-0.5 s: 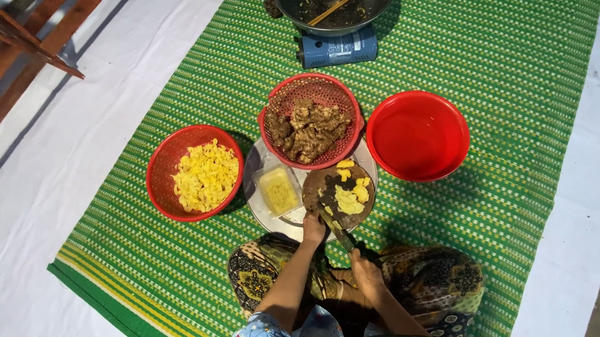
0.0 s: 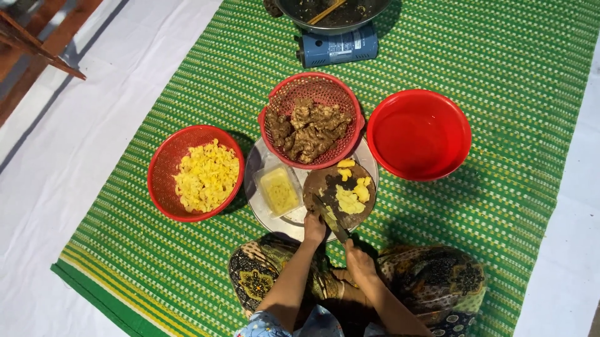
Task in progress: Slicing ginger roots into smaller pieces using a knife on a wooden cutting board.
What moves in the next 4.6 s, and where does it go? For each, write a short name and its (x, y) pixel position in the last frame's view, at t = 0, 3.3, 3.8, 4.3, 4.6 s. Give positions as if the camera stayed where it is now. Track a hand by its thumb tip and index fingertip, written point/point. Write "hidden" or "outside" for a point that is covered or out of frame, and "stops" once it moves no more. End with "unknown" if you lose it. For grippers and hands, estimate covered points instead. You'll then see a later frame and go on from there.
kitchen knife: (336, 226) (346, 230) (343, 234) stops
right hand: (348, 247)/(355, 239) (354, 256)/(361, 250) (370, 263)/(365, 266) (364, 266)/(357, 257) (366, 266)/(357, 262)

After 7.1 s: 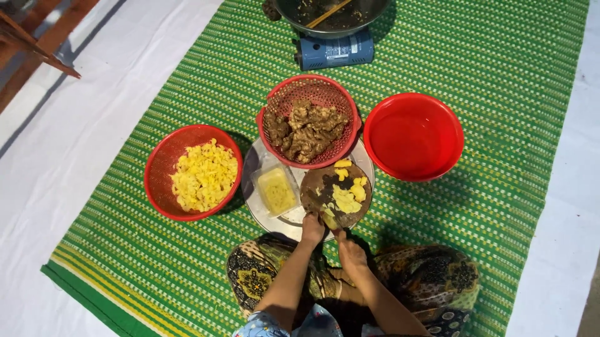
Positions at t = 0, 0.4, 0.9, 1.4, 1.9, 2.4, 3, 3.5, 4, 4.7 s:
kitchen knife: (335, 227) (339, 226) (348, 225) (347, 231) (347, 233) (341, 225) (339, 228) stops
left hand: (321, 219)/(319, 218) (320, 215)/(318, 213) (327, 216)/(319, 203) (337, 198)/(315, 178) (332, 196)/(317, 175) (319, 214)/(316, 197) (321, 221)/(319, 211) (320, 215)/(319, 210) (315, 222)/(318, 214) (320, 219)/(318, 219)
right hand: (345, 238)/(347, 230) (350, 243)/(350, 255) (357, 257)/(362, 243) (357, 258)/(361, 248) (357, 262)/(361, 251) (350, 257)/(353, 250) (346, 258)/(353, 248) (346, 257)/(353, 250) (363, 260)/(352, 254) (365, 262)/(369, 274)

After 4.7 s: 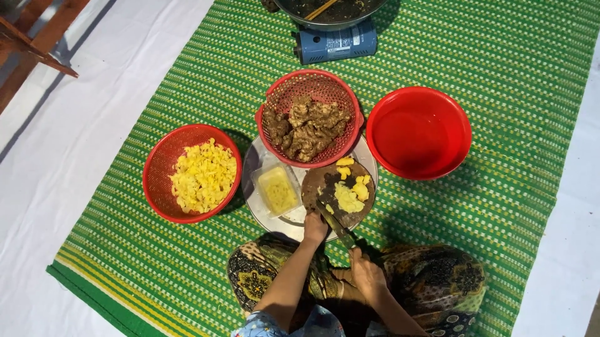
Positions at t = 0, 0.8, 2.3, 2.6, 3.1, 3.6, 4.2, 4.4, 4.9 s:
kitchen knife: (342, 233) (342, 228) (343, 228) (342, 229) (341, 229) (340, 227) (335, 223) (333, 219) (342, 221)
left hand: (323, 220)/(322, 220) (324, 222)/(323, 221) (327, 219)/(325, 219) (326, 219)/(325, 218) (326, 216)/(325, 214) (323, 219)/(323, 217) (324, 219)/(324, 215) (323, 219)/(323, 216) (324, 214)/(319, 205)
right hand: (370, 265)/(375, 276) (365, 260)/(362, 258) (354, 254)/(356, 250) (368, 260)/(359, 256) (365, 262)/(360, 258) (363, 256)/(366, 264) (353, 246)/(353, 237) (349, 243)/(351, 233) (353, 246)/(356, 237)

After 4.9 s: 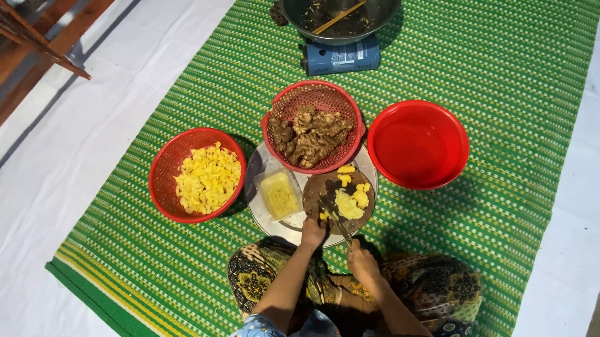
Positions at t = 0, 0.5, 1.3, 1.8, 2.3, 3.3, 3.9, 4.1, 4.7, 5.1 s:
kitchen knife: (341, 228) (341, 232) (367, 240) (366, 238) (366, 238) (365, 237) (367, 236) (365, 236) (363, 239) (362, 240)
left hand: (324, 221)/(318, 212) (337, 219)/(334, 205) (330, 208)/(329, 210) (294, 195)/(293, 191) (274, 195)/(273, 192) (328, 210)/(327, 208) (276, 196)/(272, 195) (271, 196)/(267, 198) (331, 216)/(333, 209) (328, 216)/(326, 216)
right hand: (351, 254)/(354, 245) (354, 257)/(357, 247) (371, 276)/(376, 262) stops

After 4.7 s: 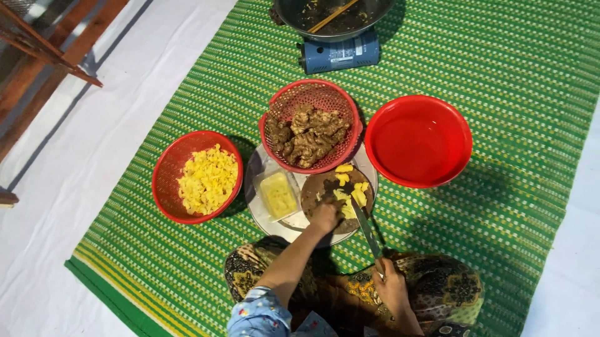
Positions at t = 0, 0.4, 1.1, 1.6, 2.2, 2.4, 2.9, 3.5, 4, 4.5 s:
kitchen knife: (368, 235) (367, 236) (369, 233) (366, 234) (353, 230) (352, 231) (352, 230) (352, 226) (354, 223) (355, 220)
left hand: (336, 213)/(337, 206) (333, 213)/(331, 212) (323, 198)/(322, 196) (283, 199)/(280, 199) (288, 198)/(286, 188) (326, 210)/(321, 197) (318, 202)/(321, 198) (289, 198)/(284, 202) (322, 210)/(323, 197) (331, 214)/(330, 215)
right hand: (374, 272)/(379, 259) (375, 272)/(379, 258) (376, 271)/(379, 258) (375, 270)/(378, 256) (359, 259)/(361, 251) (358, 260)/(360, 250) (357, 259)/(359, 249) (355, 252)/(356, 244) (355, 246)/(358, 239) (357, 242)/(358, 236)

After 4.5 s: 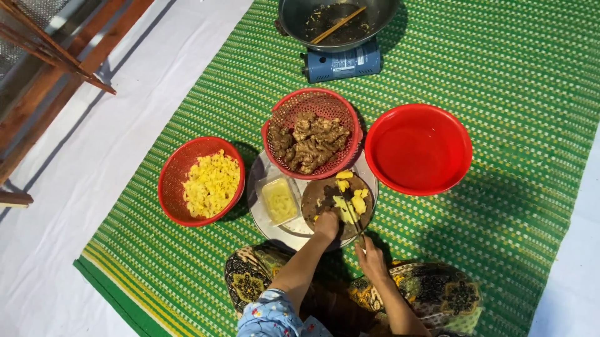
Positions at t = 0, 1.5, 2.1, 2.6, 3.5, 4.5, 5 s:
left hand: (332, 217)/(331, 218) (276, 199)/(278, 194) (343, 219)/(333, 220) (336, 219)/(335, 220) (263, 186)/(264, 187) (338, 216)/(343, 208) (344, 219)/(345, 211)

